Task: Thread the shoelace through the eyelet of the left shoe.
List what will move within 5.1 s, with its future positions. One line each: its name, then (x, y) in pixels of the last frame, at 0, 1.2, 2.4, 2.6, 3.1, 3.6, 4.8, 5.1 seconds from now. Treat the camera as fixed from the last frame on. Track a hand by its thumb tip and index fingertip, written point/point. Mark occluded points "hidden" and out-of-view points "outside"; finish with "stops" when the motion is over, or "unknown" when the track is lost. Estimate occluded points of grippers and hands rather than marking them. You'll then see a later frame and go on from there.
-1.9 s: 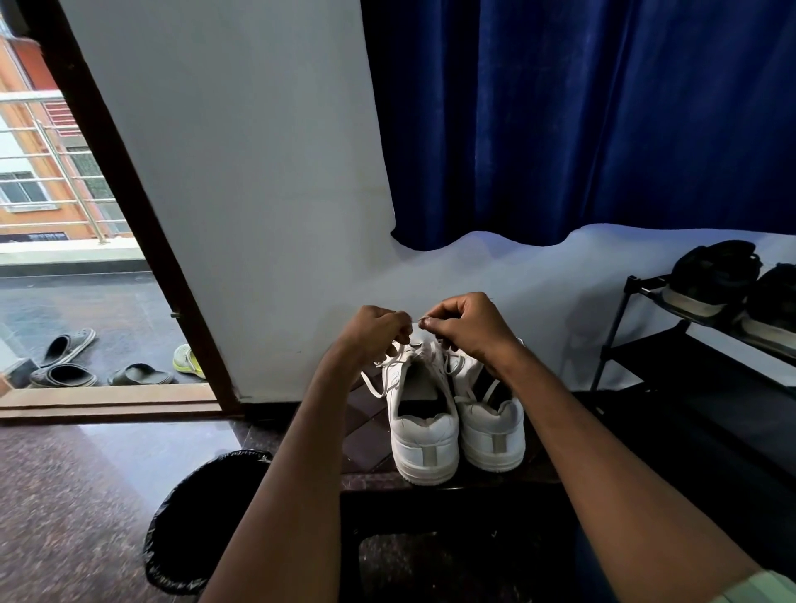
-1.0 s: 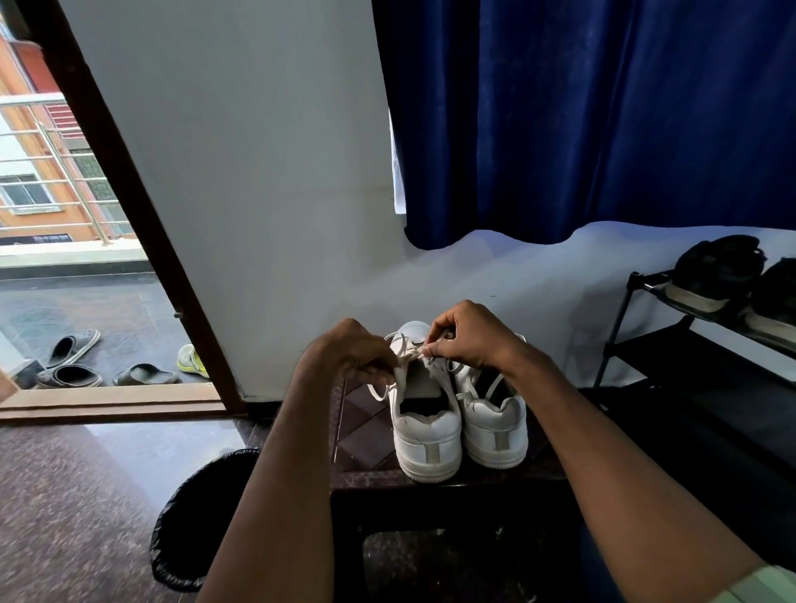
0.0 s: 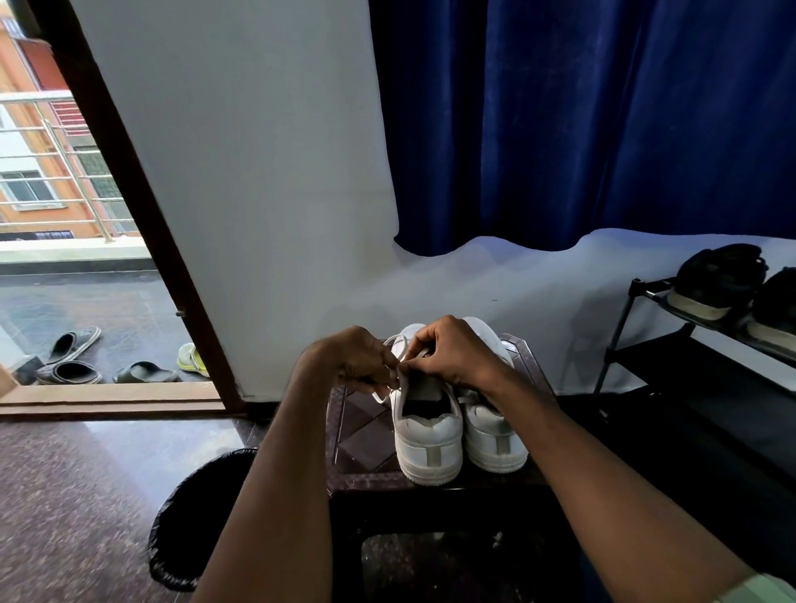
white shoelace: (398, 362) (396, 361) (402, 358) (403, 359) (386, 398) (403, 342) (410, 341) (413, 341)
left hand: (383, 379)/(399, 377) (402, 319)/(383, 346) (413, 300)/(405, 337) (409, 306)/(402, 342) (397, 389)/(389, 384) (382, 289)/(393, 309) (404, 304)/(407, 324) (408, 309)/(410, 329)
right hand: (404, 367)/(407, 365) (439, 369)/(423, 356) (421, 365)/(416, 353) (422, 363)/(412, 352) (426, 363)/(414, 353) (413, 316)/(411, 315) (427, 315)/(426, 330) (416, 316)/(415, 320)

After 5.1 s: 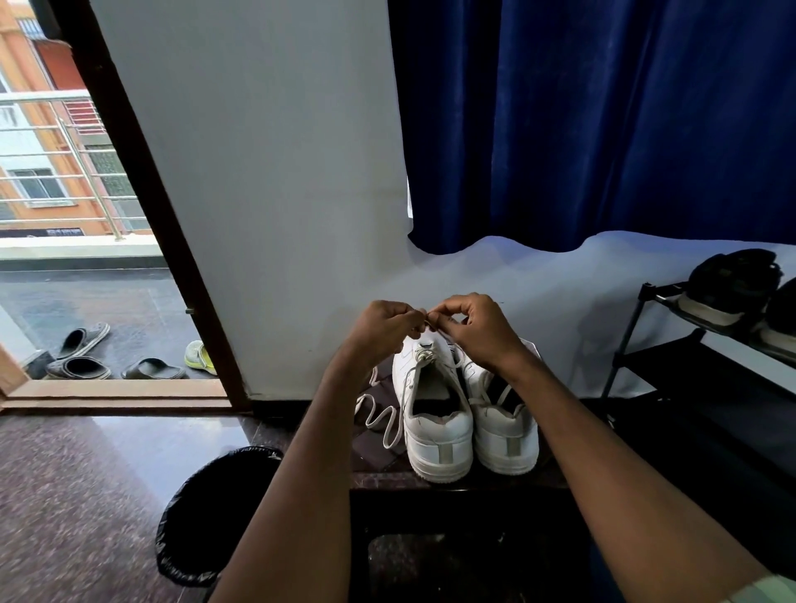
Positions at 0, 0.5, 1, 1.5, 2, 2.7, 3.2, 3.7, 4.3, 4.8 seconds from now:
white shoelace: (423, 342) (423, 343) (425, 334) (424, 337) (424, 340) (428, 346) (442, 342) (445, 343) (434, 345) (437, 353)
left hand: (418, 310)/(421, 329) (429, 307)/(426, 328) (418, 331)/(426, 337) (413, 291)/(421, 316) (425, 300)/(427, 324) (429, 347)/(427, 348) (447, 363)/(453, 358) (449, 366)/(452, 359) (419, 326)/(420, 324) (427, 338)/(420, 349)
right hand: (427, 316)/(425, 320) (428, 316)/(431, 320) (449, 304)/(448, 307) (449, 308)/(447, 314) (428, 314)/(426, 320) (448, 359)/(455, 369) (464, 362)/(456, 363) (474, 362)/(457, 368) (486, 318)/(482, 310) (470, 292)/(467, 317)

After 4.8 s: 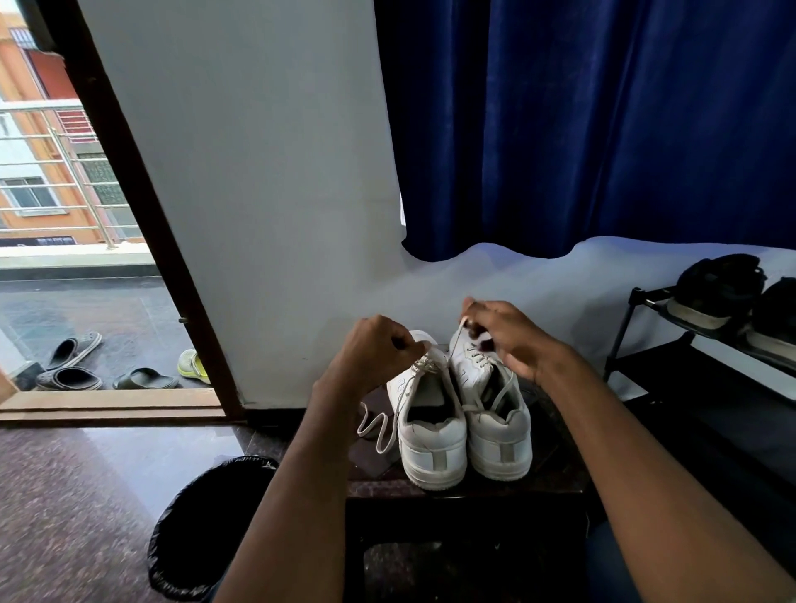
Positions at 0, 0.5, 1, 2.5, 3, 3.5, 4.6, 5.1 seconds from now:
left hand: (421, 345)/(414, 356) (420, 368)/(431, 358) (435, 336)/(426, 347) (411, 356)/(408, 345) (413, 363)/(412, 358) (405, 351)/(405, 345) (416, 374)/(404, 373) (403, 362)/(413, 357)
right hand: (462, 300)/(460, 324) (420, 350)/(465, 362) (435, 310)/(458, 330) (434, 351)/(414, 341) (437, 362)/(426, 358) (430, 351)/(429, 350) (442, 374)/(433, 369) (437, 355)/(433, 352)

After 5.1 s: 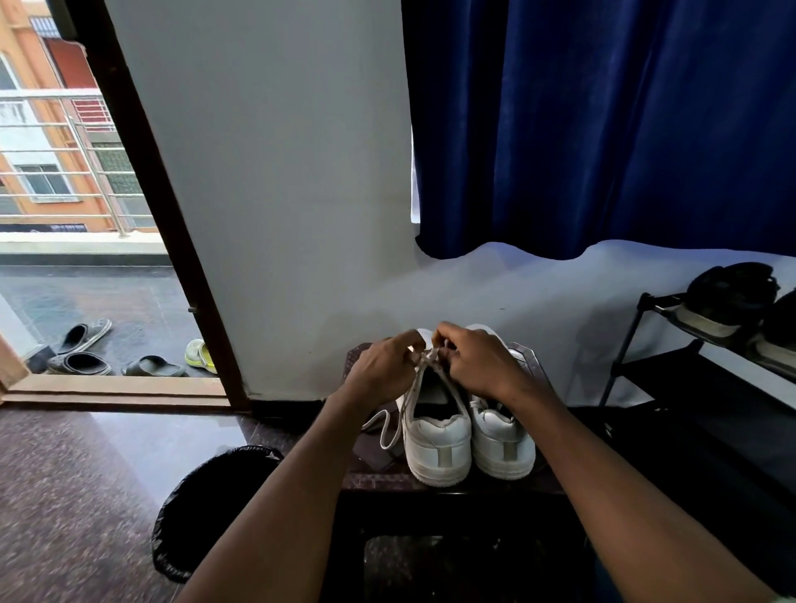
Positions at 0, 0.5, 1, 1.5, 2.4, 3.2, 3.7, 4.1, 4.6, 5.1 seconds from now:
white shoelace: (430, 357) (426, 364) (430, 355) (423, 350) (425, 349) (431, 333) (425, 336) (417, 336) (446, 350) (423, 343)
left hand: (409, 358)/(419, 354) (410, 378)/(403, 389) (406, 329)/(412, 339) (370, 287)/(379, 298) (419, 282)/(420, 311) (391, 289)/(394, 314) (404, 294)/(397, 307) (393, 290)/(400, 297) (473, 334)/(441, 325) (403, 309)/(402, 305)
right hand: (443, 353)/(439, 350) (445, 380)/(454, 382) (464, 310)/(472, 326) (477, 286)/(482, 312) (422, 301)/(426, 305) (442, 318)/(448, 320) (425, 321)/(426, 330) (423, 301)/(418, 311) (448, 292)/(445, 284) (443, 301)/(444, 312)

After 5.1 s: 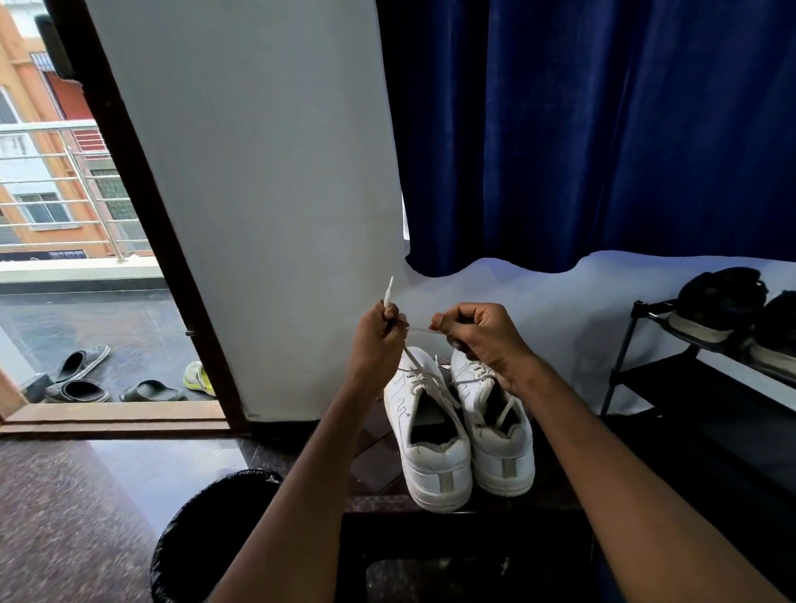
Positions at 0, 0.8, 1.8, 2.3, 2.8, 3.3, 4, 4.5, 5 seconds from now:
left hand: (396, 327)/(396, 323) (440, 319)/(415, 330) (428, 329)/(408, 331) (399, 312)/(406, 336) (402, 314)/(415, 307) (420, 327)/(420, 325) (418, 327)/(423, 329) (417, 314)/(416, 314) (414, 314)/(421, 311)
right hand: (436, 318)/(437, 328) (438, 330)/(428, 329) (446, 325)/(440, 316) (448, 322)/(439, 296) (453, 305)/(446, 304) (430, 324)/(429, 322) (428, 321)/(426, 320) (426, 320)/(422, 325) (418, 322)/(416, 318)

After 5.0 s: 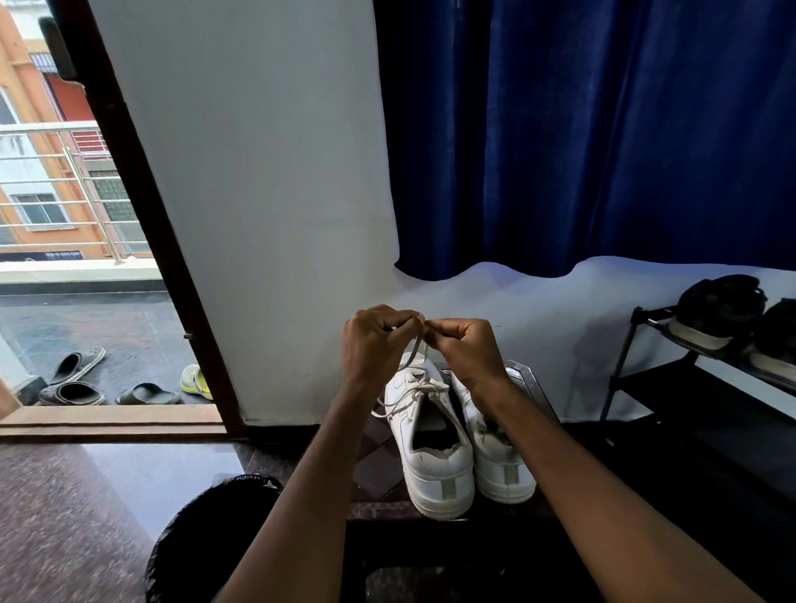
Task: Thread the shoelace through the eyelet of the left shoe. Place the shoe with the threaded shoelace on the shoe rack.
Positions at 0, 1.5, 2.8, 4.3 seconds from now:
white sneaker: (432, 436) (432, 436) (448, 415) (408, 426)
white shoelace: (410, 374) (438, 196) (428, 220) (407, 385)
left hand: (416, 319)/(424, 315) outside/(453, 6) (429, 56)/(460, 72) (397, 394)/(389, 406)
right hand: (420, 327)/(418, 323) outside (424, 177)/(405, 164) (411, 412)/(416, 420)

